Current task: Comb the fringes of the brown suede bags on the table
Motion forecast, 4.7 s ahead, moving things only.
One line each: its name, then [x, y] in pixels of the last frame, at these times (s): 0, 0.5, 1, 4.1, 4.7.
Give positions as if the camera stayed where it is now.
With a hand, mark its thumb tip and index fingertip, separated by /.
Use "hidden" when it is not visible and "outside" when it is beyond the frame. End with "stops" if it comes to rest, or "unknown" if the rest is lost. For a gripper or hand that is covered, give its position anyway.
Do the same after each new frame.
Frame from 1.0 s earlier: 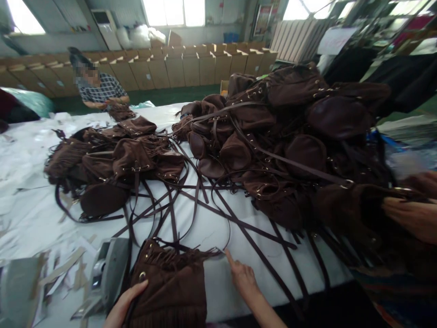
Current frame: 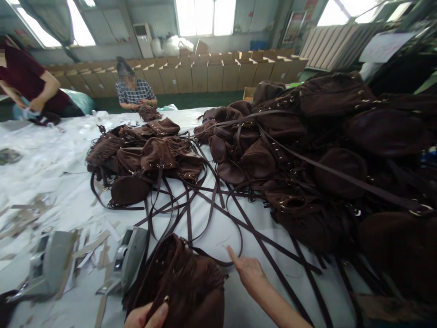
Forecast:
brown suede fringed bag: hidden [162, 291] [172, 259] [176, 292] [176, 292]
small translucent comb: [227, 247] [244, 250] [213, 255] [200, 244] [183, 253]
right hand: [255, 261]/[241, 244] [244, 257]/[241, 261] [212, 256]/[211, 266] [215, 259]/[203, 242] [190, 279]/[185, 253]

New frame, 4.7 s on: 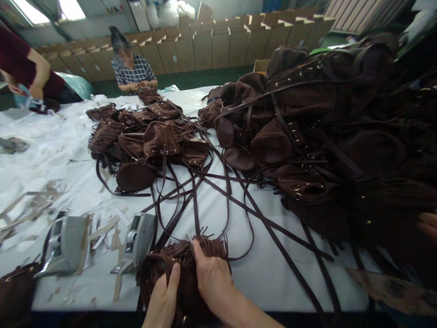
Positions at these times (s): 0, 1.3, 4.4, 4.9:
brown suede fringed bag: [186, 281] [198, 287] hidden [178, 278]
small translucent comb: [191, 242] [257, 214] [205, 248] [215, 229]
left hand: [179, 260]/[184, 262] [217, 287]/[217, 294] unknown
right hand: [200, 267]/[193, 242] [255, 222]/[251, 207] [220, 272]/[209, 251] [230, 241]/[219, 227]

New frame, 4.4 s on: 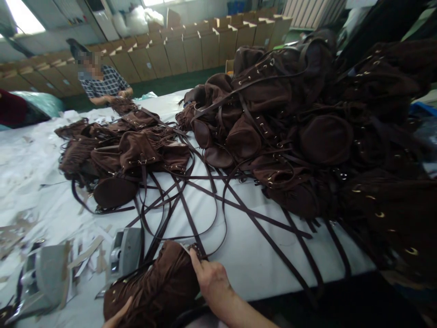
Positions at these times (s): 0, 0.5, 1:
brown suede fringed bag: hidden [163, 285] [172, 274]
small translucent comb: [189, 250] [198, 229] [222, 210]
right hand: [206, 269]/[193, 251] [214, 237]/[201, 226] [229, 227]/[224, 213]

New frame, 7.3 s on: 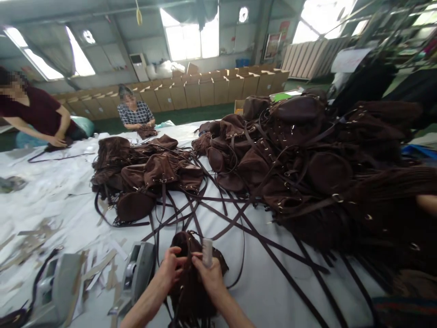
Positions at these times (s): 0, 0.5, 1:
small translucent comb: [207, 252] [223, 262] [194, 259]
left hand: [175, 249]/[181, 251] [199, 248]/[195, 254] [182, 253]/[185, 256]
right hand: [191, 257]/[191, 253] [221, 256]/[219, 263] [205, 280]/[199, 257]

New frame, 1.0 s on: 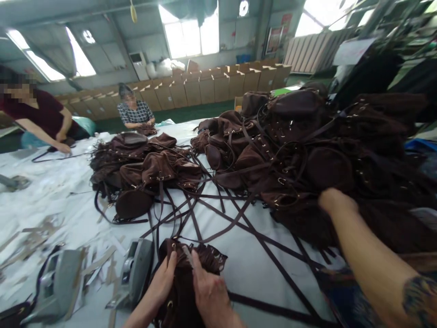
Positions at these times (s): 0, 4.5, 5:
small translucent comb: [188, 256] [227, 247] [264, 255]
right hand: [199, 277]/[193, 253] [247, 275]/[231, 248] [270, 268]/[258, 250]

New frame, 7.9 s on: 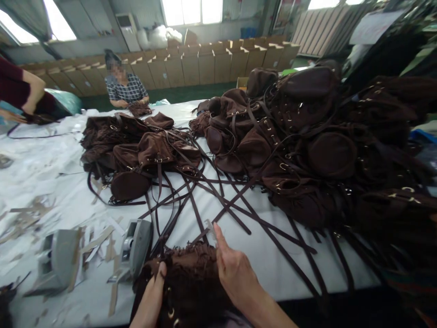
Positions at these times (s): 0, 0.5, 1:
small translucent comb: [211, 229] [203, 232] [237, 227]
right hand: [221, 245]/[218, 222] [212, 254]/[204, 232] [245, 237]/[236, 222]

